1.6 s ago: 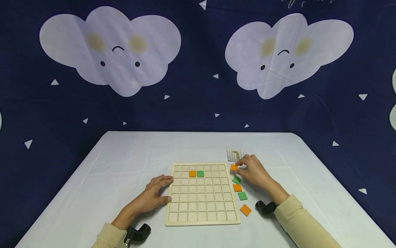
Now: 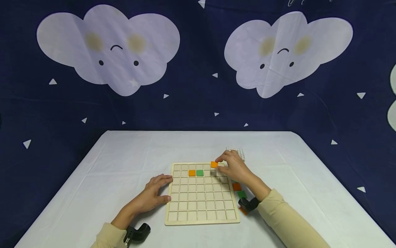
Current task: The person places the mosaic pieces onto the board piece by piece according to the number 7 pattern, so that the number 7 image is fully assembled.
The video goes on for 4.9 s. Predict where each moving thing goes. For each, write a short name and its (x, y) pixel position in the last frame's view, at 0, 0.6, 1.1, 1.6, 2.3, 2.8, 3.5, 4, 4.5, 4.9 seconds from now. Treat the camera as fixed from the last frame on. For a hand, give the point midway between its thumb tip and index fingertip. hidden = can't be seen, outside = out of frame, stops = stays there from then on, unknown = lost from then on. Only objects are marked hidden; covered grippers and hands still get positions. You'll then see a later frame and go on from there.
orange square tile: (214, 165) (208, 166) (206, 167) (207, 169) (207, 172) stops
right hand: (217, 166) (211, 167) (209, 169) (208, 171) (209, 173) (209, 174) (209, 173) (212, 170) (219, 168) (225, 168)

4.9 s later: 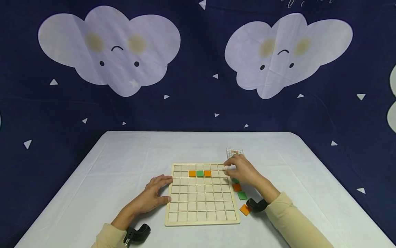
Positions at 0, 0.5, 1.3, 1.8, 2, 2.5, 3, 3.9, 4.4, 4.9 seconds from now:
right hand: (225, 169) (233, 172) (238, 179) (238, 179) (238, 180) (240, 180) (242, 181) (242, 180) (239, 177) (234, 177)

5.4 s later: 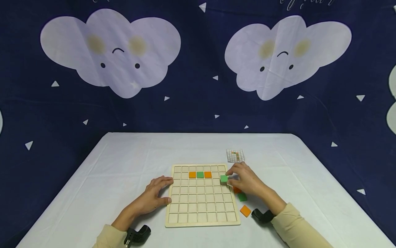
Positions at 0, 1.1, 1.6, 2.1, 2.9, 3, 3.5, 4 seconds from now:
green square tile: (224, 178) (213, 180) (212, 180) (209, 180) stops
right hand: (228, 180) (216, 180) (214, 180) stops

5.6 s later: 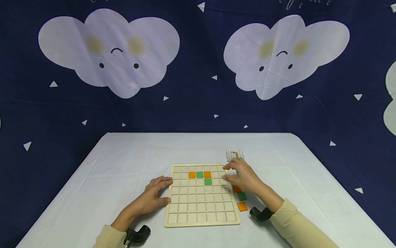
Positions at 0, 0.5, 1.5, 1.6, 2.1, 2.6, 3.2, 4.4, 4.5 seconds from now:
right hand: (224, 174) (230, 177) (235, 189) (235, 189) (237, 190) stops

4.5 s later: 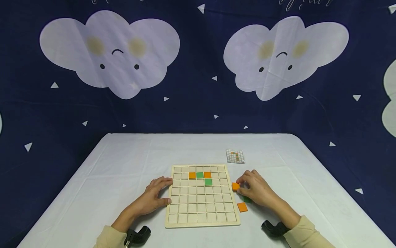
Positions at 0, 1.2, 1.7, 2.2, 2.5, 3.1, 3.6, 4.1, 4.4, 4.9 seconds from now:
orange square tile: (236, 186) (223, 184) (217, 185) (212, 186) (210, 187) stops
right hand: (238, 188) (226, 186) (220, 187) (214, 189) (213, 190) stops

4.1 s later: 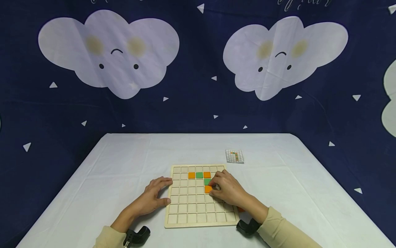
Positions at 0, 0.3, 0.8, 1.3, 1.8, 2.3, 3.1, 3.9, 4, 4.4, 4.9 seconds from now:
right hand: (209, 191) (210, 191) (210, 190) (214, 186) (221, 186) (229, 187) (241, 194) (246, 198) (247, 199) stops

